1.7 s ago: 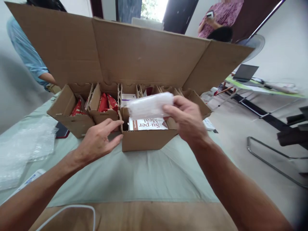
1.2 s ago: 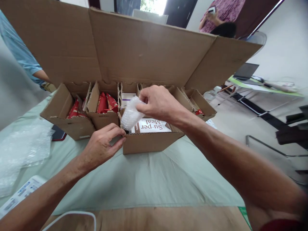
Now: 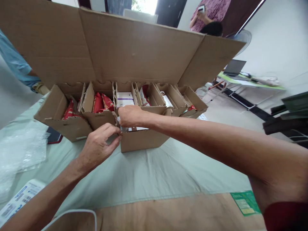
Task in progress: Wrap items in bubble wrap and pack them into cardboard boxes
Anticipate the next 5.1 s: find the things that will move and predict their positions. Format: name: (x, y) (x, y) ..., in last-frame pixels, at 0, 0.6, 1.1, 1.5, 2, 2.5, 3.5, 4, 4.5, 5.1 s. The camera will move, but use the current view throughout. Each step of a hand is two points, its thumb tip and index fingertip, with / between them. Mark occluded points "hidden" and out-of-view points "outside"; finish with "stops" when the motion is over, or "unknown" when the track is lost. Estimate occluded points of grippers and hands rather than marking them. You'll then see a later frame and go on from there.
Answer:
cardboard box with Super Meal carton: (143, 133) (143, 133) (143, 133) (149, 135) (166, 144) (212, 164) (216, 128) (223, 130) (218, 125) (207, 114)
left hand: (119, 134)/(121, 135) (108, 141)/(112, 127) (137, 191)/(113, 165) (139, 145)/(123, 132) (148, 168)/(131, 147) (193, 210)/(182, 175) (227, 173)/(232, 153) (210, 157)/(201, 137) (203, 142)/(199, 130) (196, 153)/(195, 139)
right hand: (119, 122)/(121, 120) (132, 119)/(133, 123) (178, 138)/(179, 126) (165, 143)/(163, 132) (189, 163)/(186, 147) (234, 175)/(223, 158) (247, 111)/(225, 109) unknown

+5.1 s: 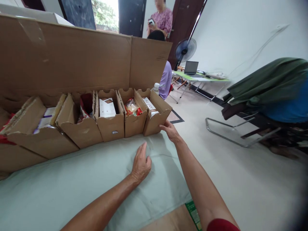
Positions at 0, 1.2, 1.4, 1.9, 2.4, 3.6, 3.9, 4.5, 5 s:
cardboard box with Super Meal carton: (155, 114) (148, 107) stops
cardboard box with rice cracker bag: (134, 114) (132, 114) (136, 128) (166, 202) (59, 178) (58, 155) stops
left hand: (148, 159)/(147, 142) (142, 182)/(147, 166) (124, 194)/(129, 174) (117, 207)/(115, 173) (26, 230)/(15, 204) outside/(81, 206) unknown
right hand: (159, 126)/(159, 120) (138, 120)/(135, 118) (147, 139)/(143, 139) outside/(220, 211) (99, 191)/(106, 173) outside outside (11, 230)/(8, 215) outside

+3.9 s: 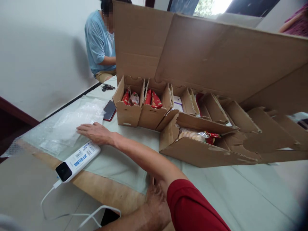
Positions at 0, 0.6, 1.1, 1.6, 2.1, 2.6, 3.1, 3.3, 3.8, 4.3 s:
bubble wrap sheet: (75, 124) (215, 193) (207, 208) (213, 225) (196, 215) (200, 212) (196, 212) (196, 211) (199, 213) (202, 207)
right hand: (88, 134)/(77, 134) (226, 195)/(231, 186) (201, 217)/(202, 206) (218, 182)/(215, 170) (216, 204)/(211, 190) (208, 204)/(207, 187) (209, 209)/(207, 192) (212, 210)/(208, 194) outside (227, 219)/(221, 215)

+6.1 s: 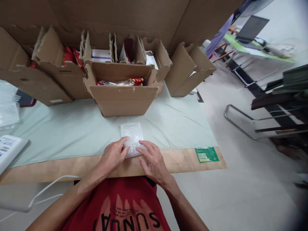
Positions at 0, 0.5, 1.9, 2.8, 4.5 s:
cardboard box with rice cracker bag: (123, 89) (123, 89) (123, 89) (126, 86) (118, 113)
bubble wrap sheet: (132, 139) (133, 138) (142, 151) (145, 96) (142, 125)
left hand: (126, 146)/(128, 139) (127, 154)/(130, 146) (138, 150)/(138, 147) (117, 104)/(125, 103) (99, 133)/(78, 108)
right hand: (143, 158)/(135, 150) (140, 152)/(133, 148) (144, 148)/(143, 146) (147, 91)/(146, 94) (149, 133)/(150, 122)

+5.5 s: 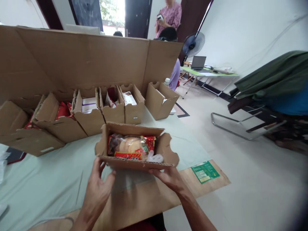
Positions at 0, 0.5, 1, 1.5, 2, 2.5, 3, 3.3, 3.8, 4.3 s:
cardboard box with rice cracker bag: (135, 148) (160, 145) (167, 128) (162, 123) (158, 113) (149, 99) stops
cardboard box with white and brown carton: (132, 104) (132, 104) (132, 104) (132, 104) (132, 104) (132, 104) (132, 104) (133, 111) (170, 156) (109, 129)
left hand: (114, 164)/(107, 150) (147, 151)/(140, 138) (145, 168)/(147, 155) (143, 169)/(147, 159) (142, 168)/(147, 161) (142, 168)/(148, 162) (142, 169)/(148, 163) (138, 164)/(136, 149) (136, 175)/(130, 157) (99, 147)/(86, 136)

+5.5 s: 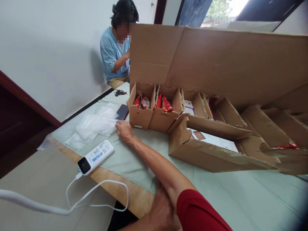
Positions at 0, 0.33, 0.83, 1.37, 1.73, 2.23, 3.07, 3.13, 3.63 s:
bubble wrap sheet: (107, 124) (120, 135) (126, 141) stops
bubble wrap sheet: (91, 124) (91, 124) (95, 121) (95, 123) (175, 185) (195, 193) (220, 207) (222, 209) (216, 204)
right hand: (117, 128)/(115, 128) (137, 145)/(135, 146) (91, 137)/(88, 133) (106, 121)/(102, 121) (214, 183)/(211, 189) (196, 212)/(191, 201) outside outside (237, 204)/(231, 199)

